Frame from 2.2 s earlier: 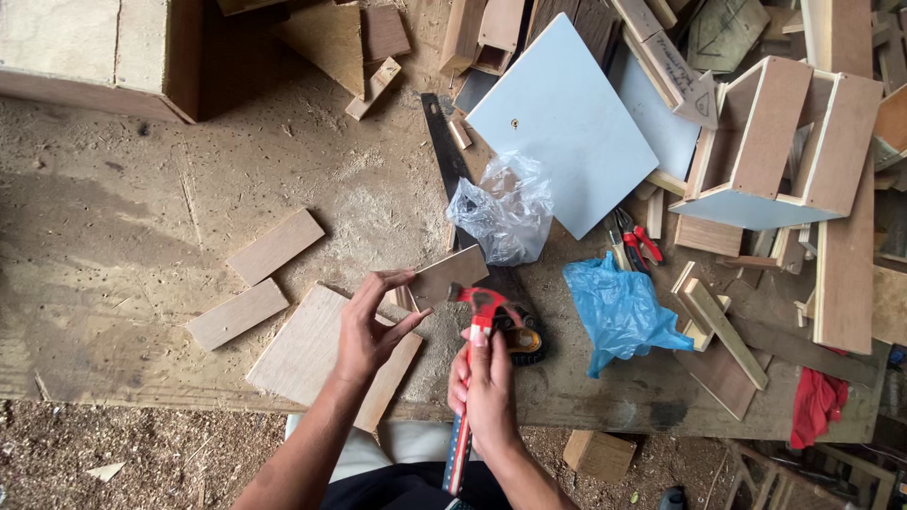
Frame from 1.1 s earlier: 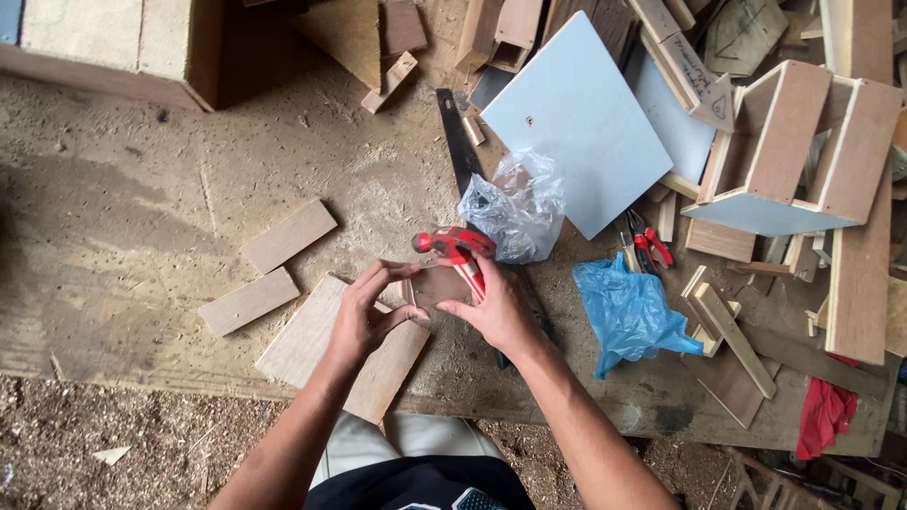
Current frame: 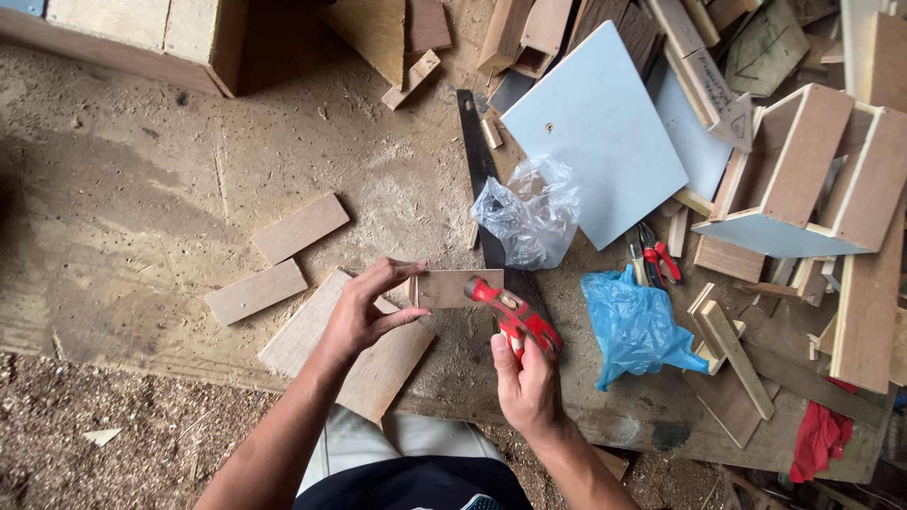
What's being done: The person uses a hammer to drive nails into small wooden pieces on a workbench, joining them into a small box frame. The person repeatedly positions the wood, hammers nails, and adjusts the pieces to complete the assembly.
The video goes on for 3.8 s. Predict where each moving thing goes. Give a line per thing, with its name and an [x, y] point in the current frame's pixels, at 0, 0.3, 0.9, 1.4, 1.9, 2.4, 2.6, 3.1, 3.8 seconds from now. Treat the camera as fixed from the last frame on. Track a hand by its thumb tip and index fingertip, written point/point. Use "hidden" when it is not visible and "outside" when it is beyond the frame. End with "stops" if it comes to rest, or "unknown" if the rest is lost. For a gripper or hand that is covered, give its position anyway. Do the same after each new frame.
red claw hammer: [510, 320] [492, 325] [506, 313] [462, 312] [455, 279] [442, 290] [441, 290] [435, 285] [464, 287]
right hand: [495, 331]/[492, 318] [475, 335]/[472, 313] [495, 326]/[485, 305] [460, 335]/[460, 327] [438, 318]/[443, 269] [447, 317]/[445, 278] [450, 314]/[446, 277] [440, 312]/[441, 274] [438, 316]/[454, 274]

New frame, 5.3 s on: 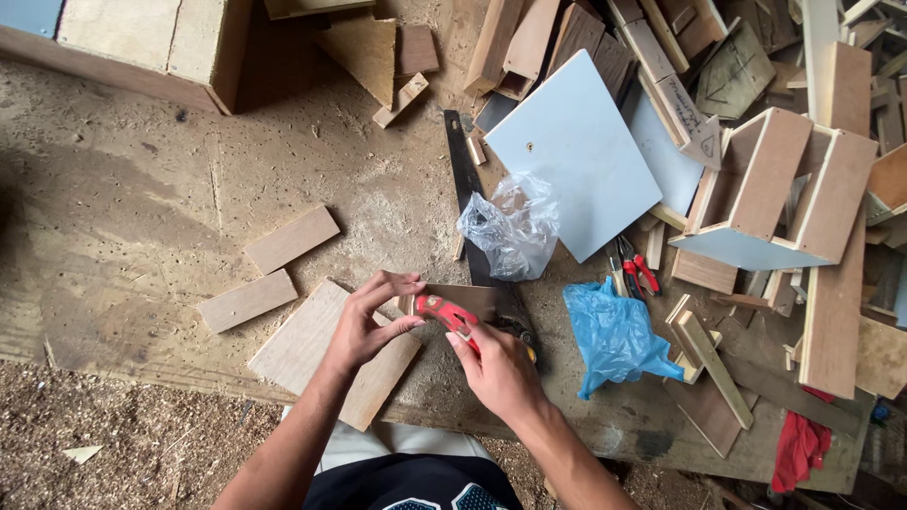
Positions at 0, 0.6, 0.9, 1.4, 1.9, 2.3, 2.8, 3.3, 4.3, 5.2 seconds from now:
red claw hammer: [456, 322] [476, 280] [479, 275] [471, 281] [475, 280] [468, 281] [459, 280] [434, 302] [437, 294] [434, 290]
small plywood piece with nails: [459, 299] [454, 288] [453, 303] [450, 320] [448, 314] [447, 311] [435, 315] [407, 343] [431, 310] [426, 309]
small plain plywood piece: [404, 303] [414, 288] [420, 295] [411, 304] [411, 305] [411, 302] [395, 298] [370, 328] [393, 299] [388, 301]
left hand: [424, 326]/[422, 285] [431, 312]/[432, 259] [436, 320]/[434, 269] [432, 316]/[432, 286] [428, 326]/[423, 283] [434, 327]/[427, 282] [416, 305]/[415, 277] [385, 329]/[387, 307] [413, 325]/[414, 281] [405, 325]/[410, 283]
right hand: [453, 338]/[454, 318] [441, 326]/[462, 263] [448, 324]/[461, 275] [449, 333]/[452, 285] [450, 336]/[453, 283] [443, 337]/[451, 281] [425, 324]/[444, 274] [395, 338]/[421, 308] [424, 326]/[445, 287] [419, 325]/[439, 282]

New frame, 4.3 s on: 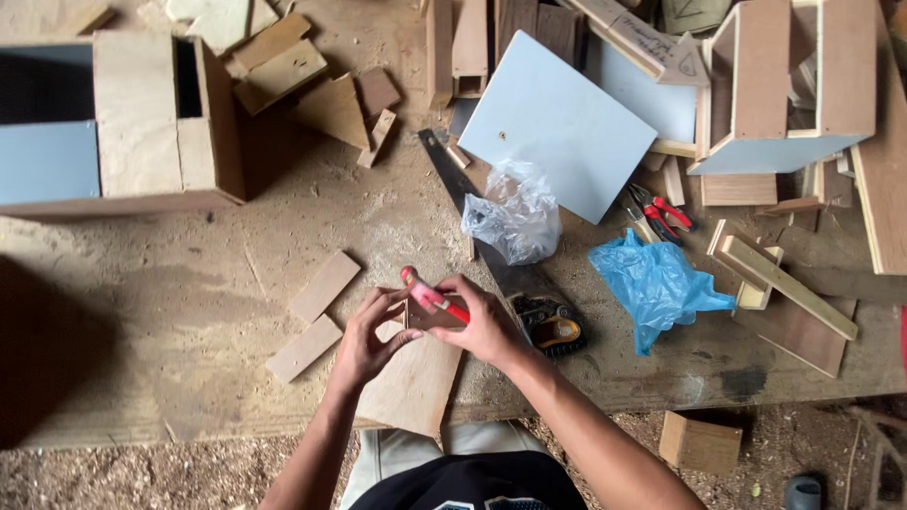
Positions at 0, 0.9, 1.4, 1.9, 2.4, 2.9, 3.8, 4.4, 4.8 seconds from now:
red claw hammer: [435, 299] [428, 296] [449, 309] [440, 331] [463, 315] [438, 290] [466, 284] [456, 312] [449, 308]
small plywood piece with nails: [434, 315] [426, 316] [427, 315] [447, 317] [434, 316] [422, 314] [444, 331] [429, 349] [426, 338]
small plain plywood piece: [397, 315] [379, 319] [376, 319] [382, 321] [380, 316] [366, 320] [377, 312] [366, 341] [322, 349]
left hand: [420, 334]/[410, 293] [410, 336]/[406, 296] [405, 332]/[402, 292] [413, 337]/[409, 298] [409, 334]/[407, 296] [412, 338]/[402, 284] [395, 308]/[395, 288] [398, 351]/[388, 316] [422, 356]/[414, 344]
right hand: [431, 331]/[440, 290] [424, 332]/[429, 287] [443, 324]/[447, 312] [443, 351]/[439, 324] [442, 350]/[458, 307] [419, 337]/[440, 290] [445, 332]/[462, 308] [430, 360]/[446, 316] [440, 355]/[445, 318]

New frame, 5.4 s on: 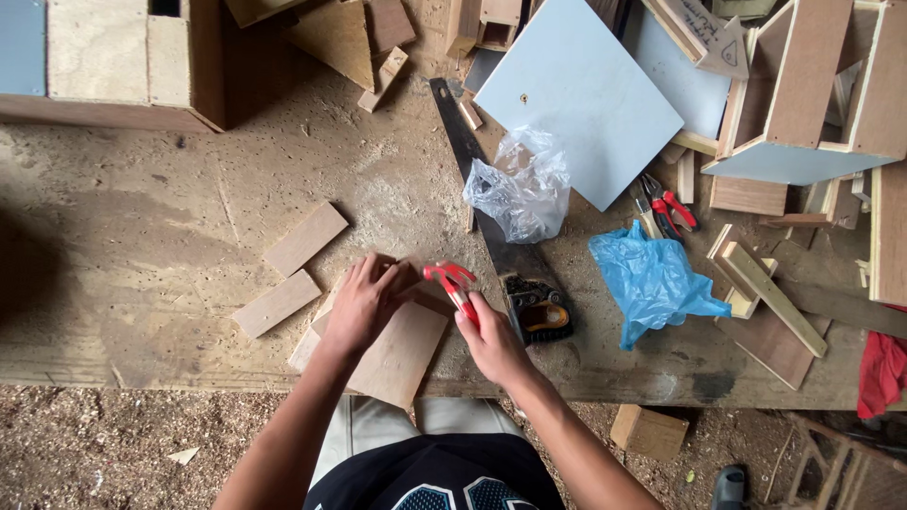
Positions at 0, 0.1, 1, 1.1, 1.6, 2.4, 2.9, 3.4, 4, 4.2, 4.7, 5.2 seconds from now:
red claw hammer: [453, 286] [450, 272] [448, 274] [444, 278] [454, 277] [450, 254] stops
small plywood piece with nails: [405, 276] [407, 268] [403, 267] [403, 275] [411, 267] [409, 251] [407, 243] stops
left hand: [404, 298]/[401, 262] [404, 289]/[406, 253] [410, 282]/[409, 259] [410, 282]/[409, 258] [411, 284]/[411, 254] [409, 264]/[414, 227] [408, 264]/[412, 225] [405, 265]/[413, 226] [403, 264]/[411, 225] [403, 264]/[412, 226] stops
right hand: [458, 314]/[463, 315] [452, 295]/[460, 298] [453, 301]/[452, 286] [447, 295]/[448, 281] [456, 297]/[460, 288] [453, 272]/[456, 261] [450, 276]/[451, 264] [456, 272]/[463, 274] [457, 271]/[458, 272] [451, 268]/[457, 273] [450, 271]/[454, 268] [451, 275]/[456, 279]

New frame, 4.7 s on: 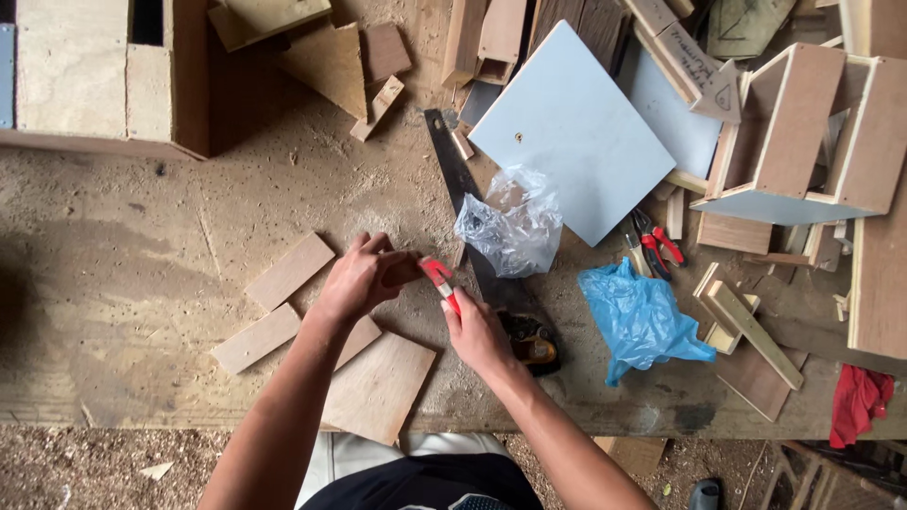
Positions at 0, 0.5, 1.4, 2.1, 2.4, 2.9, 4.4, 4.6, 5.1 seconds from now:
red claw hammer: [439, 279] [444, 278] [465, 258] [437, 268] [440, 269] [482, 258] [413, 265] [414, 263] [422, 259]
small plywood piece with nails: [400, 269] [406, 267] [401, 268] [399, 265] [400, 266] [390, 263] [397, 286] stops
left hand: [396, 294]/[408, 256] [396, 287]/[410, 258] [395, 289]/[405, 254] [396, 286]/[410, 251] [397, 285]/[408, 250] [399, 272]/[401, 249] [392, 278]/[395, 269] stops
right hand: [445, 303]/[449, 298] [445, 304]/[449, 307] [463, 278]/[459, 282] [444, 290]/[447, 294] [445, 291]/[446, 302] [474, 287]/[468, 297] [439, 285]/[434, 268] [436, 284]/[435, 266] [436, 278]/[442, 281]

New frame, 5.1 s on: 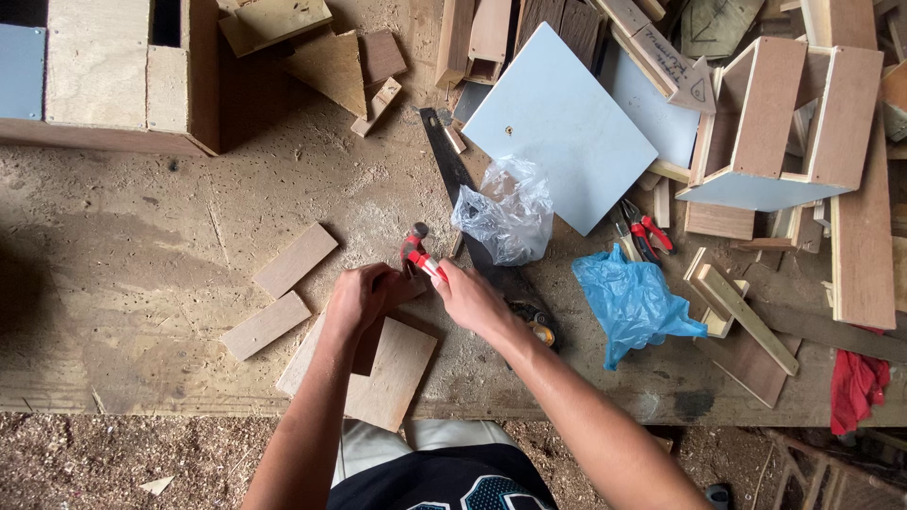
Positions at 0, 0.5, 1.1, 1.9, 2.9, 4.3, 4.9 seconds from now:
left hand: [394, 276]/[395, 274] [396, 273]/[394, 274] [396, 277]/[397, 274] [394, 274]/[393, 274] [399, 303]/[392, 266] stops
right hand: [436, 278]/[442, 282] [429, 285]/[435, 295] [444, 279]/[448, 290] [436, 281]/[440, 295] [433, 295]/[439, 271] [431, 266]/[445, 281] [429, 261]/[443, 274]

